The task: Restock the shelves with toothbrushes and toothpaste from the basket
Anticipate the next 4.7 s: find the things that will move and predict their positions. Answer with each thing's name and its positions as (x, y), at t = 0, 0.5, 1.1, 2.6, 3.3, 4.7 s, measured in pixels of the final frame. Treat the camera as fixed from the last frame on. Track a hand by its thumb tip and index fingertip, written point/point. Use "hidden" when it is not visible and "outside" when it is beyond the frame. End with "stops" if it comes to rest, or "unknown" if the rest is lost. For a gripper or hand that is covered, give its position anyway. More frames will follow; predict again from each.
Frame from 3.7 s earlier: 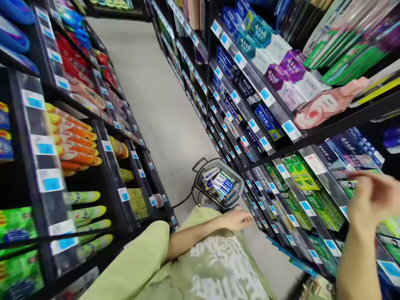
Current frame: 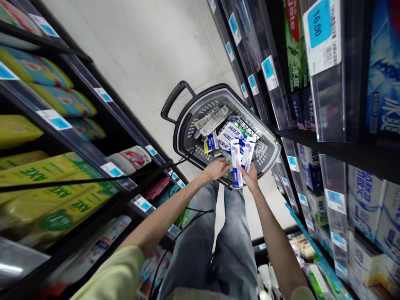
pink toothbrush pack: (236, 163) (238, 165) (240, 167) (244, 169) outside hidden
blue toothbrush pack: (247, 158) (248, 160) (250, 162) (255, 165) outside hidden
light blue toothbrush pack: hidden hidden (215, 141) (223, 163) outside hidden
left hand: (231, 165)/(229, 167) (215, 130)/(215, 122) (214, 150)/(215, 143) (228, 173)/(222, 166) outside/(233, 295) unknown

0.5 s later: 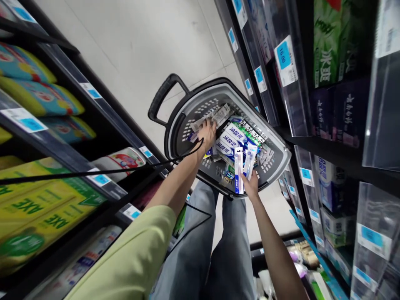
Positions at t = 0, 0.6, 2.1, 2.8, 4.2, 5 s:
pink toothbrush pack: (240, 174) (242, 176) (247, 179) hidden hidden hidden
blue toothbrush pack: (253, 168) (254, 170) (261, 175) hidden hidden hidden
light blue toothbrush pack: hidden (214, 146) (223, 173) hidden hidden hidden
left hand: (215, 132)/(215, 122) (213, 157)/(214, 147) (228, 186)/(222, 176) unknown

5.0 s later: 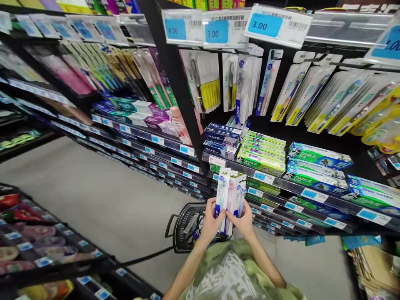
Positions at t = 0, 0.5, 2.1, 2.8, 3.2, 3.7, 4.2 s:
pink toothbrush pack: (231, 204) (230, 203) (239, 199) (238, 200) (241, 200) (243, 202) (240, 203)
blue toothbrush pack: (239, 198) (240, 197) (250, 197) (249, 198) (252, 199) stops
light blue toothbrush pack: (222, 196) (220, 188) (230, 105) (210, 106) (235, 107) (245, 103) (240, 99)
left hand: (224, 208)/(219, 202) (224, 196)/(214, 184) (246, 79)/(236, 50) (228, 82)/(242, 55) (241, 86)/(243, 61) (250, 80)/(246, 67) (237, 100)/(232, 82)
right hand: (226, 211)/(232, 197) (227, 209)/(232, 197) (240, 205)/(246, 197) (239, 206)/(244, 195) (241, 207)/(246, 196) (243, 207)/(250, 200) (240, 207)/(246, 200)

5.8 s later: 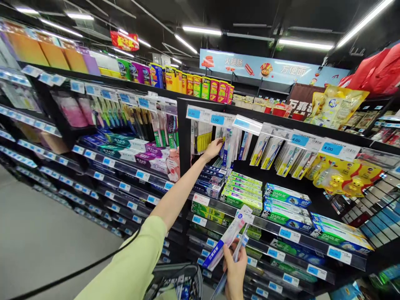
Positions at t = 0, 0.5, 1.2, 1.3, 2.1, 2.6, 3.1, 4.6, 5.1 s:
pink toothbrush pack: (226, 239) (227, 237) (225, 240) (224, 240) (215, 217) (219, 205) (212, 152) hidden hidden
blue toothbrush pack: (237, 253) (239, 244) (237, 246) (236, 246) (226, 226) (229, 232) (227, 237) (229, 229) (223, 219)
right hand: (226, 243)/(231, 239) (227, 241)/(232, 238) (224, 243)/(229, 239) (223, 243)/(228, 239) (215, 220)/(223, 213) (217, 222)/(223, 220) (220, 224)/(224, 223) (220, 222)/(225, 224) (212, 226)/(223, 215)

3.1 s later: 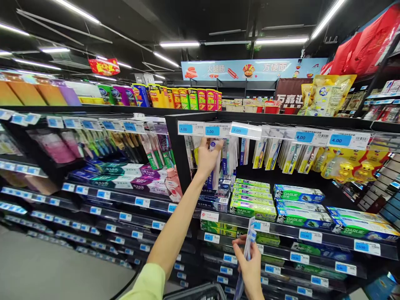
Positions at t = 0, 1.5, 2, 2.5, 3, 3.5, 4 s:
blue toothbrush pack: (246, 254) (247, 244) (238, 234) (217, 166) (217, 165) (214, 165) (221, 161)
left hand: (222, 141)/(218, 136) (237, 186)/(236, 179) (240, 226)/(240, 209) (222, 151)/(218, 138) (226, 145)/(221, 131) (224, 144)/(224, 132) (228, 142)/(223, 133)
right hand: (236, 241)/(240, 238) (235, 239)/(241, 239) (227, 244)/(237, 229) (230, 242)/(235, 233) (230, 244)/(234, 235) (227, 243)/(232, 235) (227, 244)/(231, 236)

